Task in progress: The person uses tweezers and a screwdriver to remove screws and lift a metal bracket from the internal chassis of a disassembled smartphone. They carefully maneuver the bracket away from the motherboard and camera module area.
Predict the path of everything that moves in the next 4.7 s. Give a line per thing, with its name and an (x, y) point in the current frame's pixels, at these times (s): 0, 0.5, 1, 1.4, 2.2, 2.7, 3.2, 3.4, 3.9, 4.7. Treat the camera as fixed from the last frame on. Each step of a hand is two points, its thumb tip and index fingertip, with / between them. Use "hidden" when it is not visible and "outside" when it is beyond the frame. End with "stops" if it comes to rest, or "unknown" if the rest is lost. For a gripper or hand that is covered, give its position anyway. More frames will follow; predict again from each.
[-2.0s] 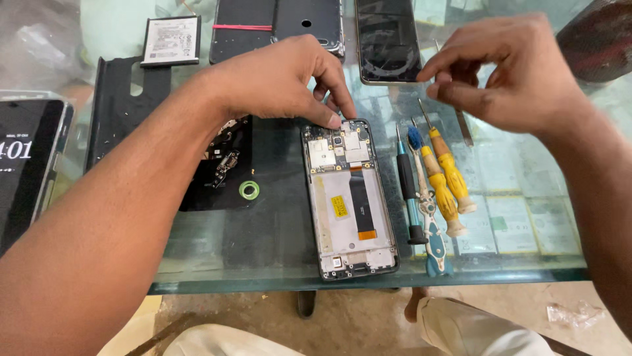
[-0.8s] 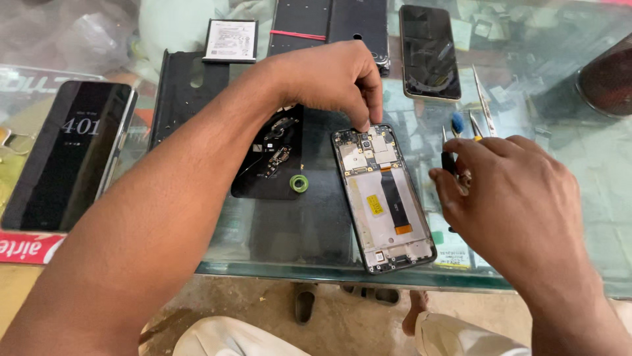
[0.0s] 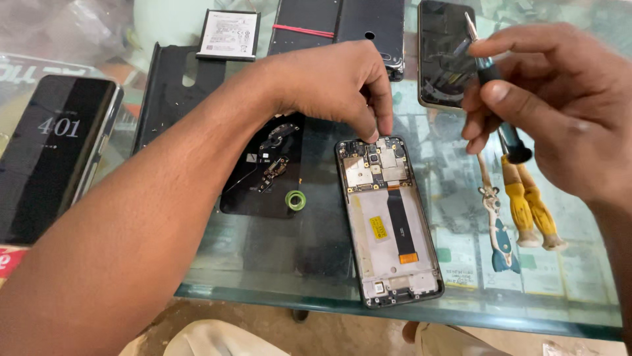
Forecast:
black and teal precision screwdriver: (495, 91) (545, 98) (513, 110) (497, 92) (498, 128) (501, 135) (498, 137) (498, 137) (498, 135) (499, 142)
opened smartphone chassis with exposed motherboard: (388, 220) (389, 221) (389, 221) (389, 222) (387, 221) (370, 219) (370, 219) (373, 220) (374, 222) (365, 221)
left hand: (368, 140)/(381, 131) (369, 139)/(381, 131) (362, 150)/(381, 133) (371, 159)/(394, 133) (364, 162)/(399, 135) (364, 159)/(401, 140) (369, 154)/(388, 132) (371, 156)/(389, 135) (371, 157)/(388, 136) (394, 145)/(389, 133)
right hand: (500, 91)/(472, 62) (501, 96)/(513, 67) (445, 127)/(442, 117) (437, 125)/(443, 125) (442, 141)/(450, 132) (449, 148)/(447, 135) (437, 150)/(441, 140) (435, 149)/(440, 140) (437, 149)/(440, 140) (435, 153)/(443, 143)

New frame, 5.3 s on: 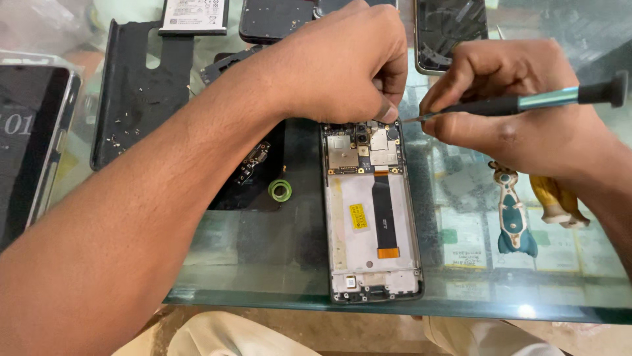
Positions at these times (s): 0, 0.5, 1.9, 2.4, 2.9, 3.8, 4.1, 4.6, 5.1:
black and teal precision screwdriver: (512, 105) (519, 100) (510, 100) (511, 101) (501, 105) (501, 105) (541, 72) (625, 26) (584, 51)
left hand: (386, 116)/(384, 105) (386, 116)/(380, 108) (386, 117)/(383, 106) (378, 118)/(384, 112) (379, 115)/(387, 109) (378, 117)/(384, 111) (383, 118)/(389, 109) (386, 117)/(383, 110) (371, 129)/(373, 114)
right hand: (435, 127)/(443, 117) (442, 126)/(452, 115) (436, 124)/(445, 114) (437, 126)/(446, 116) (430, 124)/(435, 115) (428, 126)/(434, 115) (457, 88)/(450, 79) (547, 8)/(534, 13) (504, 36)/(516, 41)

